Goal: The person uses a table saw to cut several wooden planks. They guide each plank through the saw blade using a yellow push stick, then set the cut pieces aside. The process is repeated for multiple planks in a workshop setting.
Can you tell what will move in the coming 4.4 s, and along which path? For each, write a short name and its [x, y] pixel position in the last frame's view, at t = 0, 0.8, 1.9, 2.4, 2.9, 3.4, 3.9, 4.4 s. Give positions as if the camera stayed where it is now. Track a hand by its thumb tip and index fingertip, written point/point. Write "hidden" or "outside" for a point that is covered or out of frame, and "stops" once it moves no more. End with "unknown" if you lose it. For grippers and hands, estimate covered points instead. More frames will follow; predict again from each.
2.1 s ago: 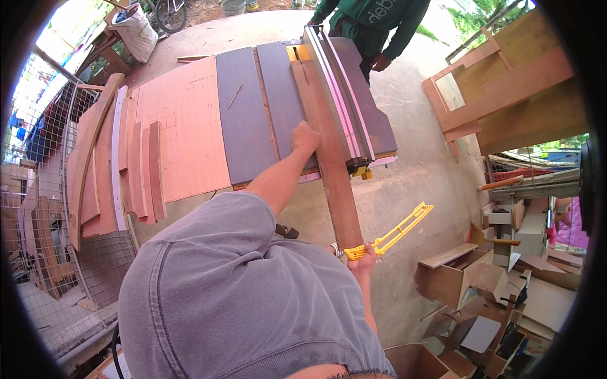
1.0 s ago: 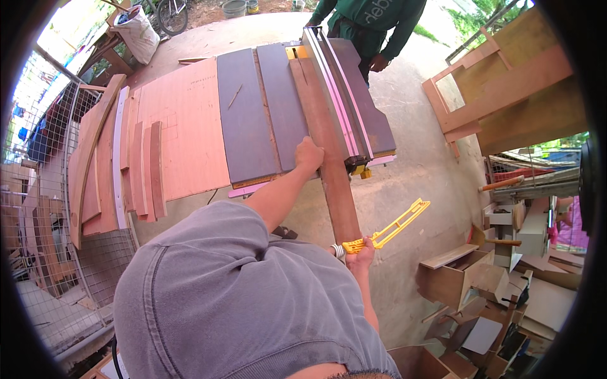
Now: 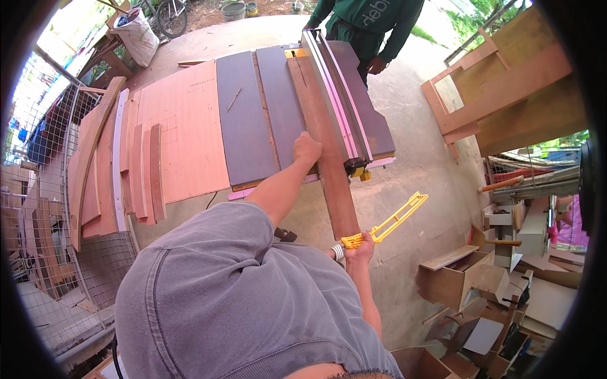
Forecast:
yellow push stick: [388, 224] [387, 216] [384, 215] [383, 206] [382, 200] [381, 195] [380, 189] [379, 186]
narrow reddish-brown plank: [325, 139] [324, 133] [323, 132] [322, 126] [321, 122] [320, 118] [318, 114] [317, 111]
left hand: [319, 143]/[307, 139] [315, 137]/[305, 133] [320, 154]/[310, 151] [319, 145]/[308, 142] [319, 139]/[308, 137] [312, 135]/[306, 132] [313, 129]/[304, 127] [317, 139]/[307, 135]
right hand: [361, 232]/[365, 229] [360, 225]/[363, 222] [359, 221]/[359, 217] [359, 213]/[358, 209] [358, 206]/[357, 203] [355, 200]/[355, 197] [353, 195]/[354, 192] [352, 190]/[353, 188]

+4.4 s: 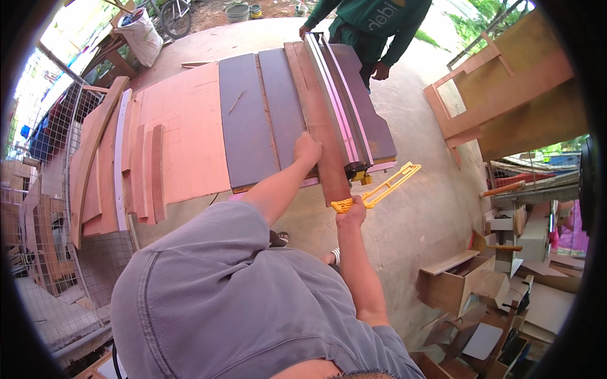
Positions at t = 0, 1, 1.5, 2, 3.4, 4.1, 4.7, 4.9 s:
yellow push stick: [379, 190] [378, 175] [376, 172] [367, 172] [364, 185] [357, 211] stops
narrow reddish-brown plank: [319, 115] [315, 104] stops
right hand: [353, 194]/[354, 192] [348, 182]/[353, 179] [345, 181]/[350, 179] [333, 190]/[341, 185] [358, 241]/[365, 231] [370, 262]/[375, 235] stops

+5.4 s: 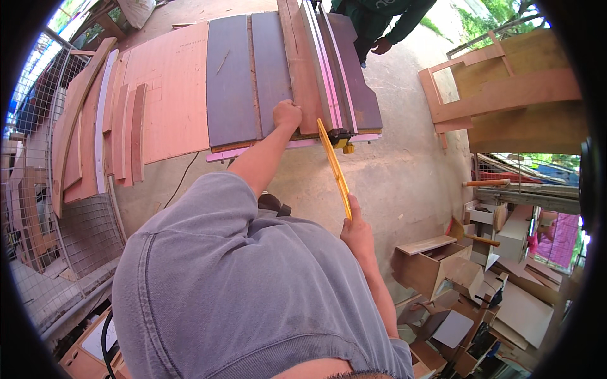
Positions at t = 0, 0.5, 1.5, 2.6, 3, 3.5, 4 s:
yellow push stick: [336, 170] [334, 165] [333, 151] [330, 137] [329, 131] [328, 124] [328, 121]
narrow reddish-brown plank: [302, 62] [300, 56] [298, 48] [296, 39] [295, 36] [295, 33] [294, 30]
left hand: [298, 107]/[294, 107] [298, 102]/[294, 103] [297, 93]/[293, 93] [294, 83]/[291, 82] [292, 79]/[290, 78] [297, 88]/[294, 86] [293, 92]/[293, 95]
right hand: [346, 223]/[353, 195] [345, 216]/[351, 189] [345, 203]/[350, 175] [343, 188]/[348, 160] [341, 180]/[347, 152] [342, 173]/[346, 146] [342, 168]/[346, 140]

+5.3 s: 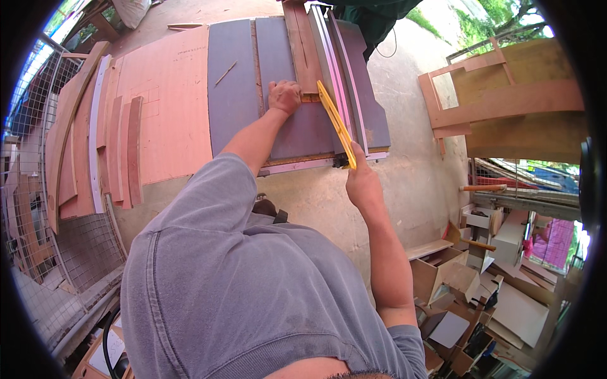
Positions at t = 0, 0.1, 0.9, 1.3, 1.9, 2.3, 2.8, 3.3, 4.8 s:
yellow push stick: [338, 125] [338, 125] [337, 116] [336, 113] [334, 107] [334, 103] [332, 91] [330, 76] [223, 148]
narrow reddish-brown plank: [302, 34] [302, 34] [300, 31] [300, 29] [298, 27] [299, 26] [298, 23] [294, 13] outside
left hand: [298, 91]/[297, 95] [298, 91]/[297, 93] [297, 85]/[298, 89] [297, 84]/[297, 87] [297, 80]/[296, 80] [297, 76]/[295, 78] [295, 67]/[295, 70] [287, 55]/[287, 56] [198, 237]/[193, 234]
right hand: [353, 171]/[357, 144] [353, 171]/[356, 142] [352, 162]/[356, 134] [352, 157]/[356, 131] [352, 151]/[354, 124] [350, 145]/[354, 121] [350, 131]/[352, 107] [348, 113]/[349, 90] [262, 171]/[259, 165]

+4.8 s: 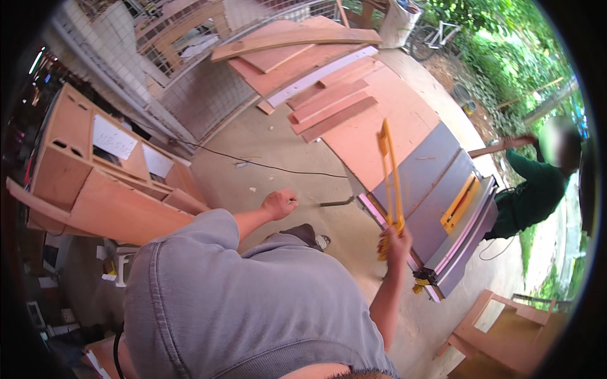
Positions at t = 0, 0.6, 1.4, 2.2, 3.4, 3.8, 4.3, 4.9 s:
yellow push stick: [391, 189] [365, 190] [331, 167] [324, 147] [320, 146] [339, 195] [323, 284] [297, 358]
wide plank with a dark knot: [296, 37] [296, 37] [297, 49] [306, 62] [310, 88] [320, 109] [323, 138] [343, 206]
left hand: [296, 204]/[294, 199] [229, 111]/[221, 117] [224, 71]/[223, 75] [253, 107]/[256, 115] [266, 145]/[273, 145] [288, 117]/[292, 133] [317, 135]/[318, 138] [323, 220]/[327, 219]
right hand: [392, 226]/[393, 222] [348, 239]/[353, 233] [306, 197]/[314, 196] [297, 180]/[304, 178] [299, 163]/[301, 159] [313, 206]/[318, 206] [299, 274]/[304, 276] [277, 343]/[283, 345]

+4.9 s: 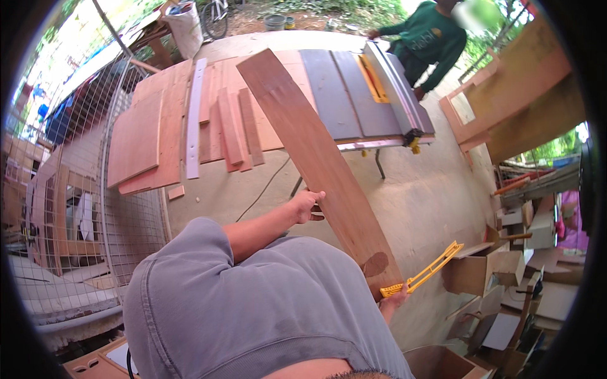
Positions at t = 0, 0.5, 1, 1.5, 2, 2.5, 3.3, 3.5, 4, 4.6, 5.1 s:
yellow push stick: [426, 273] [434, 320] [440, 317] [445, 313] [431, 316] [433, 313] [433, 305] [431, 302] [432, 294] [433, 290] [432, 289]
wide plank with a dark knot: [321, 171] [382, 207] [393, 192] [389, 207] [392, 217] [395, 210] [392, 200] [389, 196] [388, 187] [387, 182] [386, 179]
left hand: [325, 192]/[323, 189] [379, 234]/[373, 238] [395, 234]/[389, 237] [379, 214]/[368, 202] [382, 202]/[377, 191] [384, 196]/[378, 185] [381, 184]/[375, 173] [380, 180]/[372, 169] [377, 168]/[368, 161] [375, 163]/[368, 152] [375, 161]/[367, 147]
right hand: [406, 284]/[408, 281] [418, 312]/[417, 312] [410, 242]/[412, 243] [427, 282]/[425, 282] [410, 320]/[407, 322] [419, 314]/[415, 316] [417, 307]/[413, 310] [416, 304]/[412, 307] [416, 297]/[412, 298] stops

